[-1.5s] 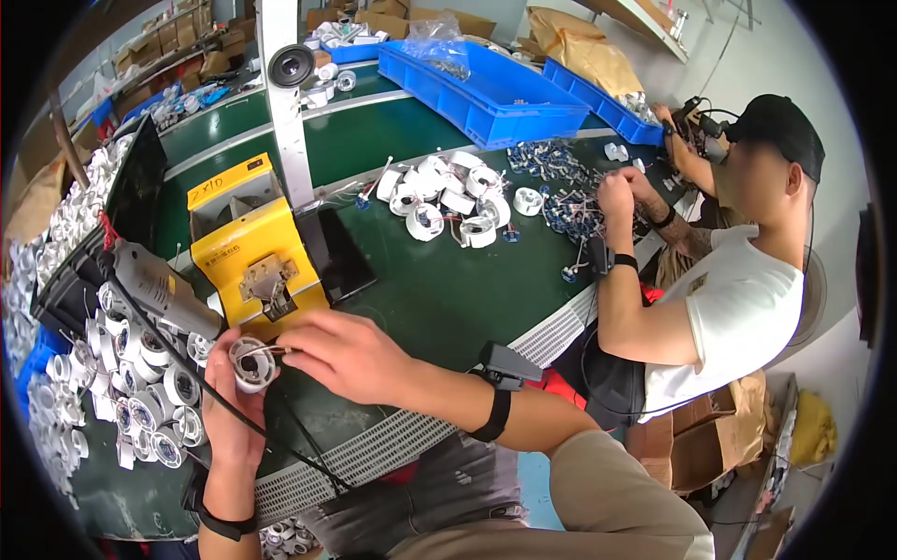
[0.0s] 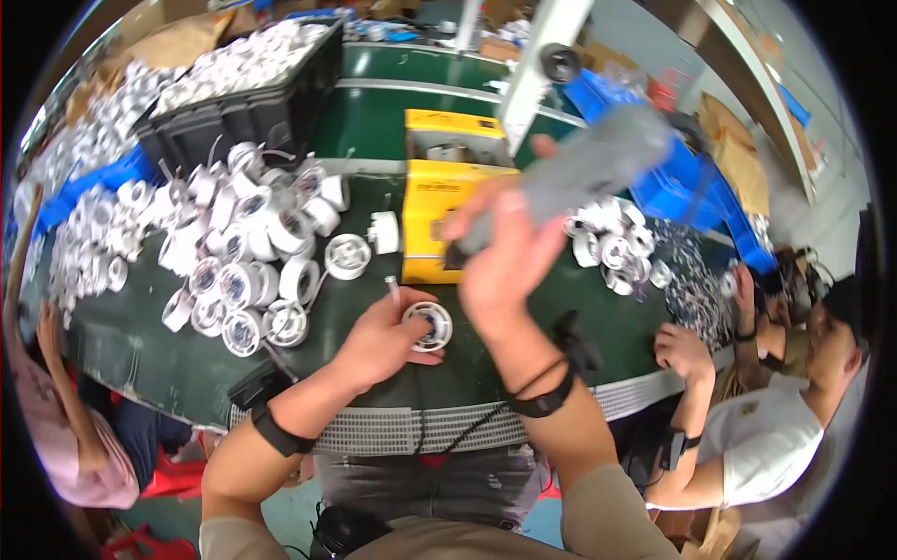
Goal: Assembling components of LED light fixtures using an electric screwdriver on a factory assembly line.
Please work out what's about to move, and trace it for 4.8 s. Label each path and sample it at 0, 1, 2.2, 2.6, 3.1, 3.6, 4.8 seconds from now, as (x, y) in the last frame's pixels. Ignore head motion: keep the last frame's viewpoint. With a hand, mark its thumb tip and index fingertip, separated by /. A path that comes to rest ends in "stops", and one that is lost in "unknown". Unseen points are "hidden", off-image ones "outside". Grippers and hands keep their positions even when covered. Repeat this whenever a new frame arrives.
grey electric screwdriver: (568, 175) (541, 227) (382, 186) stops
white round LED housing with wires: hidden hidden (605, 248) (473, 344) (450, 346) (445, 335) (439, 304)
left hand: (431, 322)/(439, 306) (430, 315)/(438, 302) (330, 274)/(326, 276) (468, 336)/(482, 317) (461, 346)/(473, 319) (432, 297)/(462, 305) (424, 298)/(442, 265)
right hand: (498, 188)/(522, 149) (495, 243)/(499, 212) (575, 264)/(596, 258) (480, 365)/(498, 348) (501, 324)/(486, 324) (469, 357)/(477, 365) (485, 323)/(485, 294)

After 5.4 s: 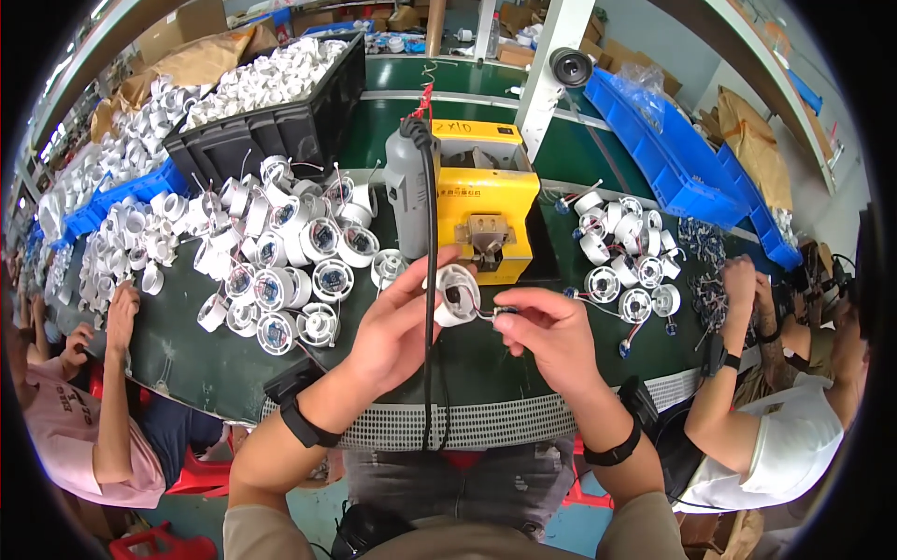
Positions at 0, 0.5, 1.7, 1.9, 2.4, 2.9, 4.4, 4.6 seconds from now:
grey electric screwdriver: (411, 192) (411, 192) (411, 192) (411, 192) (570, 174) (573, 166) (545, 231) (516, 240)
white round LED housing with wires: (454, 295) (447, 305) (477, 318) (466, 317) (459, 319) (459, 318) (450, 316) (421, 303)
left hand: (437, 289)/(456, 251) (426, 277)/(462, 257) (479, 324)/(478, 261) (470, 313)/(479, 282) (462, 308)/(471, 296) (458, 309)/(466, 298) (453, 308)/(463, 299) (409, 294)/(409, 274)
right hand: (505, 317)/(501, 300) (484, 354)/(482, 347) (484, 315)/(494, 292) (487, 287)/(492, 270) (517, 170)/(538, 142) (540, 160)/(555, 145) (481, 255)/(489, 229) (517, 287)/(516, 233)

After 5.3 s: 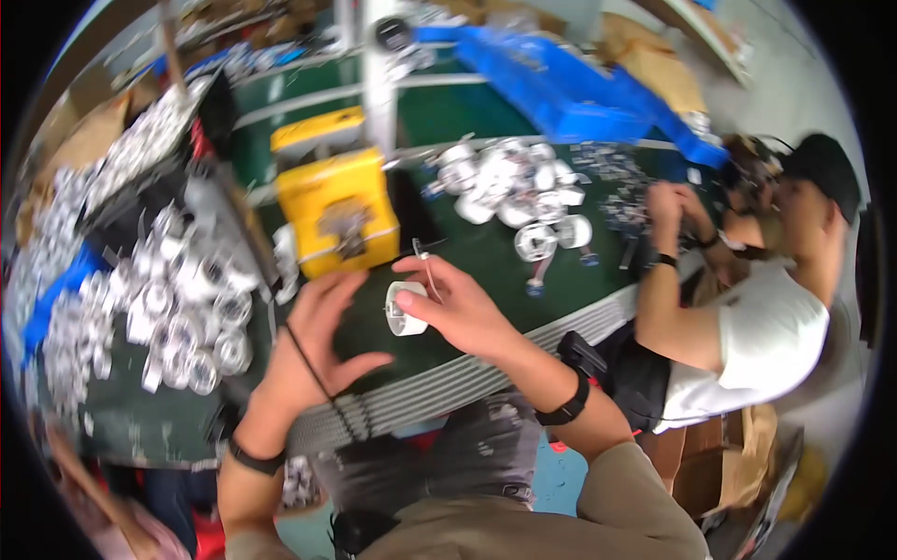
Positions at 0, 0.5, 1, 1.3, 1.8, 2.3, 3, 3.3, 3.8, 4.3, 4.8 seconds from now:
grey electric screwdriver: (231, 224) (231, 224) (231, 224) (231, 224) (231, 224) (231, 224) (308, 153) (374, 130) (388, 127) (388, 117) (399, 151)
white round LED housing with wires: (406, 308) (352, 322) (343, 309) (350, 315) stops
left hand: (375, 346)/(354, 287) (348, 341)/(355, 290) (318, 292)/(340, 276) (330, 297)/(350, 280) (331, 306)/(346, 275) (341, 314)/(348, 263) (349, 306)/(356, 288) stops
right hand: (401, 297)/(398, 271) (384, 279)/(365, 279) (372, 306)/(381, 306) (366, 305)/(369, 287) (376, 301)/(364, 293) (364, 314)/(367, 290) (286, 201)/(310, 150) (355, 140)/(378, 112) (357, 141)/(374, 121) (349, 141)/(366, 121) (351, 173)/(363, 151)

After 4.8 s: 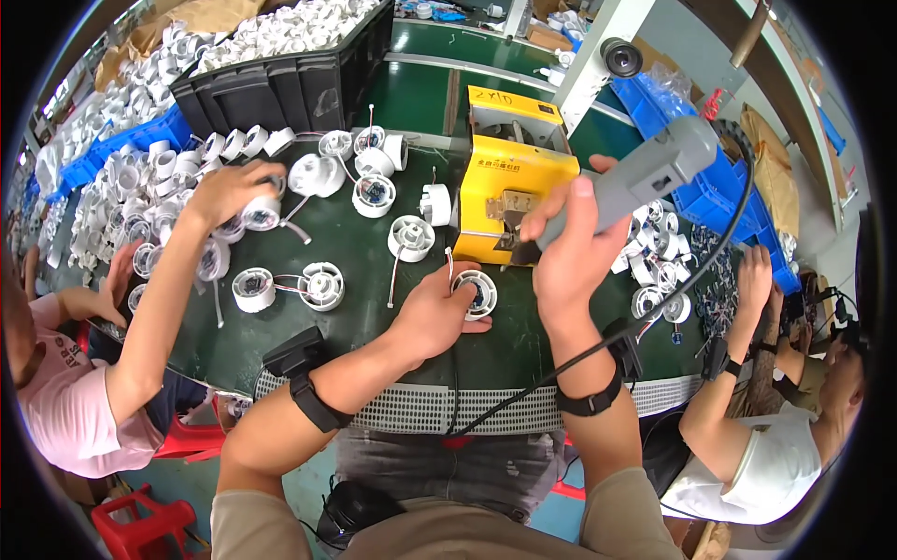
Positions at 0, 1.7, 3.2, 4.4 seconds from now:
grey electric screwdriver: (631, 182) (447, 155) stops
left hand: (474, 286)/(481, 273) (310, 234)/(284, 205) (501, 264)/(517, 250) (501, 254)/(519, 250)
right hand: (582, 177)/(588, 159) (595, 267)/(617, 239) (541, 300)/(538, 304) (549, 301)/(546, 269)

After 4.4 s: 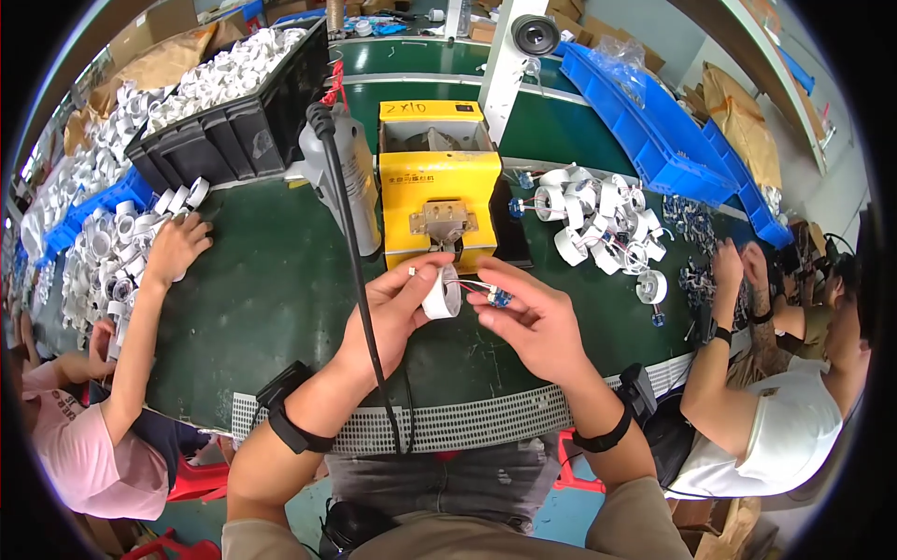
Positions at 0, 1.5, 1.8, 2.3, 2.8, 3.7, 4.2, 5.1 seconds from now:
grey electric screwdriver: (342, 179) (342, 180) (564, 147) (531, 134) (522, 127) (539, 184) (505, 203) (342, 177)
white round LED housing with wires: (442, 291) hidden (430, 306) (426, 306) (425, 305) (424, 305) (422, 307) (180, 211)
left hand: (430, 269)/(452, 260) (446, 302)/(454, 278) (442, 292)/(451, 288) (442, 291)/(448, 286) unknown
right hand: (493, 307)/(484, 276) (334, 237)/(366, 172) (505, 162)/(523, 122) (488, 146)/(505, 122) (482, 140)/(496, 120) (503, 199)/(509, 168) (472, 225)/(483, 192) (557, 268)/(573, 252)

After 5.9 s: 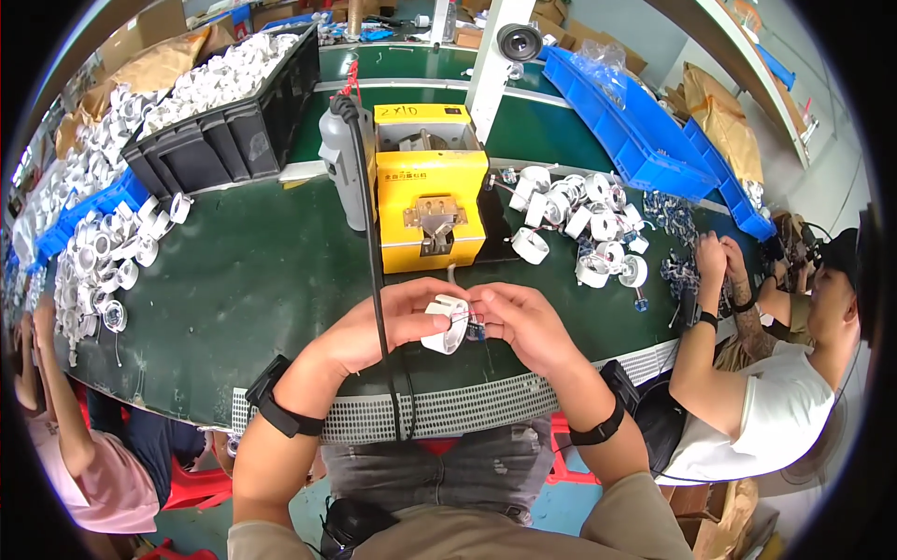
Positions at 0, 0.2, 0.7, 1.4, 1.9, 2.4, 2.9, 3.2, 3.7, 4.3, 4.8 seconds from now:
grey electric screwdriver: (349, 165) (349, 165) (349, 165) (349, 165) (349, 165) (349, 165) (349, 165) (348, 181) (539, 134) (510, 136) (509, 194)
white round LED housing with wires: (446, 323) (445, 332) (433, 308) (449, 318) (449, 290) (450, 298) (442, 298) (430, 321) (427, 298) stops
left hand: (448, 319)/(464, 296) (450, 340)/(472, 308) (426, 270)/(453, 285) (443, 290)/(460, 288) (435, 285)/(458, 254) (436, 292)/(465, 260) (448, 298)/(454, 271) (440, 292)/(444, 277) (430, 291)/(432, 281) stops
right hand: (490, 289)/(468, 295) (481, 304)/(460, 300) (469, 317)/(476, 319) (471, 313)/(476, 302) (472, 293)/(465, 272) (460, 303)/(465, 291) (462, 263)/(465, 240) (351, 230)/(382, 173) (557, 136)/(513, 119) (534, 137)/(495, 126) (539, 203)/(488, 179)

